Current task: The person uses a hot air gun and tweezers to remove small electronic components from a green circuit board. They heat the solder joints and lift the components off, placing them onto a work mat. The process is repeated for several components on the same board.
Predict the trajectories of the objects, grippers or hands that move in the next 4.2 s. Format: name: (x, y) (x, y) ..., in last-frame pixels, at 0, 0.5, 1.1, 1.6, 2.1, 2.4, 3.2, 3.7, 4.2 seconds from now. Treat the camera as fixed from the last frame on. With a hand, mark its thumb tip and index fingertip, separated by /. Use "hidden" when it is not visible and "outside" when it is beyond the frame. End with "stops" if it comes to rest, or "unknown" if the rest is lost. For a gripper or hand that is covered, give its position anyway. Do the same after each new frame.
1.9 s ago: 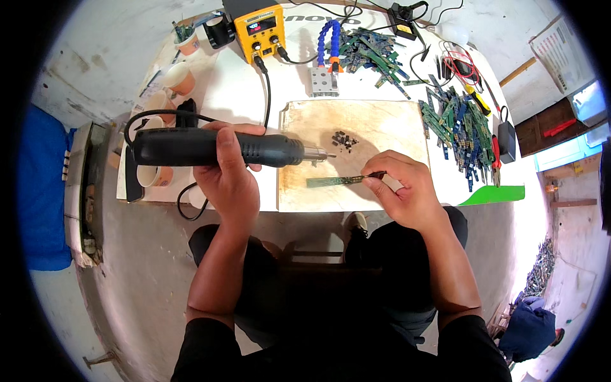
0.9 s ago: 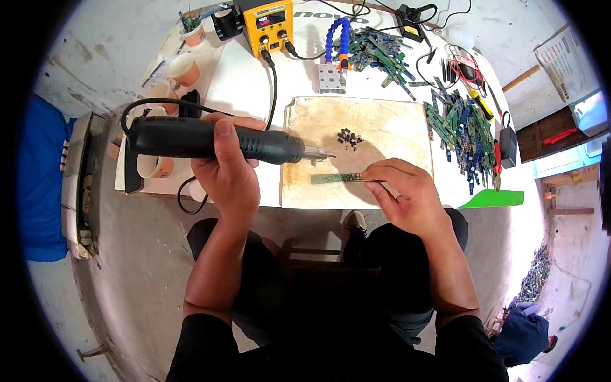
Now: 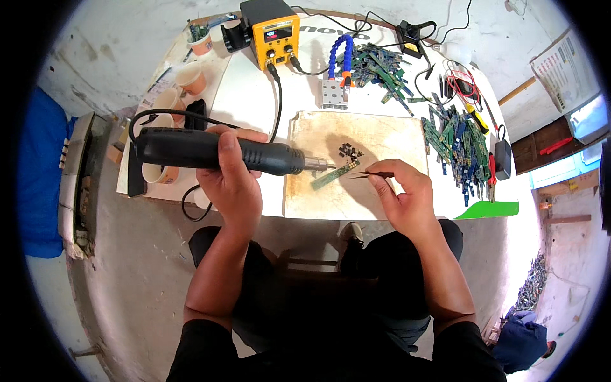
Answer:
black tweezers: (372, 175) (364, 164) (362, 161) (365, 175) (375, 186) (357, 210) (343, 224) (341, 225) (382, 212)
green circuit board strip: (335, 175) (335, 175) (334, 175) (335, 185) (337, 196) (337, 196) (337, 213) (337, 214) (366, 206)
left hand: (225, 135)/(238, 135) (226, 133)/(240, 134) (224, 134)/(237, 135) (220, 134)/(231, 132) (231, 129)/(240, 129) stops
right hand: (373, 179)/(374, 173) (368, 168)/(369, 162) (362, 163)/(364, 162) (365, 175)/(367, 172) (376, 190)/(378, 184) (362, 212)/(361, 204) (354, 242)/(349, 234) (353, 238)/(346, 234) (392, 218)/(388, 212)

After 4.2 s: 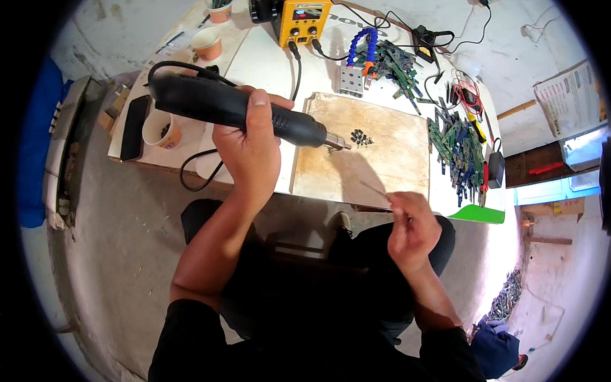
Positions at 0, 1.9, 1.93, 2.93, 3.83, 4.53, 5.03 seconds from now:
black hot air gun: (247, 112) (273, 123) (270, 123) (251, 126) (273, 139) (263, 134) (262, 132)
black tweezers: (390, 199) (454, 125) (454, 124) (381, 181) (405, 165) (392, 160) (383, 164)
green circuit board strip: hidden (447, 113) (447, 113) (355, 176) (361, 176) stops
left hand: (260, 91)/(268, 96) (282, 103)/(286, 103) (282, 104)/(286, 102) (263, 106)/(268, 106) (290, 123)/(280, 116) (280, 117)/(275, 111) (279, 113)/(273, 110)
right hand: (397, 206)/(396, 199) (452, 130)/(455, 132) (450, 129)/(453, 132) (377, 187)/(379, 182) (424, 157)/(405, 156) (394, 163)/(394, 152) (384, 168)/(387, 161)

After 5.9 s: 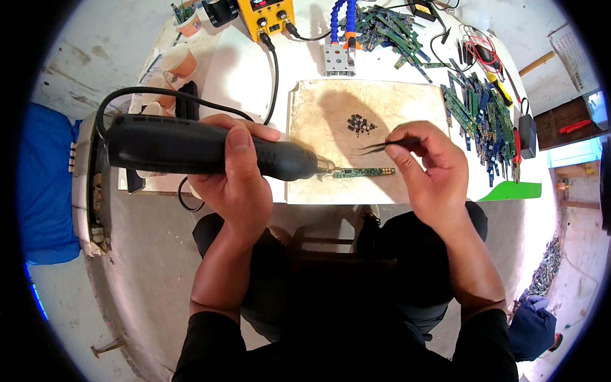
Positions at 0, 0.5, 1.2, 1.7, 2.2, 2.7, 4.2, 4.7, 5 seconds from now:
black tweezers: (389, 145) (376, 132) (374, 145) (368, 149) (364, 154) (362, 155) (360, 154) (378, 128) (379, 122)
tiny black chip: hidden hidden hidden hidden (346, 172) (346, 172) (344, 171) (356, 140) hidden
right hand: (391, 150)/(396, 139) (377, 139)/(378, 125) (377, 150)/(376, 137) (372, 155)/(374, 140) (367, 159)/(368, 149) (365, 160)/(366, 153) (366, 158)/(367, 148) (381, 133)/(382, 122) (383, 126)/(384, 114)

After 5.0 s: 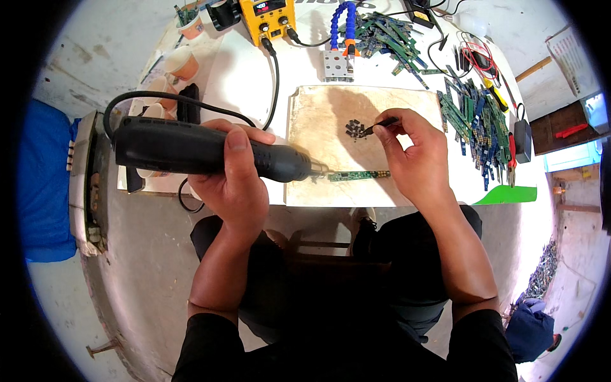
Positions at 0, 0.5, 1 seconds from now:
black tweezers: (377, 127) (362, 161) (362, 160)
right hand: (381, 131)/(382, 120) (365, 168)/(366, 159) (363, 167)/(364, 159)

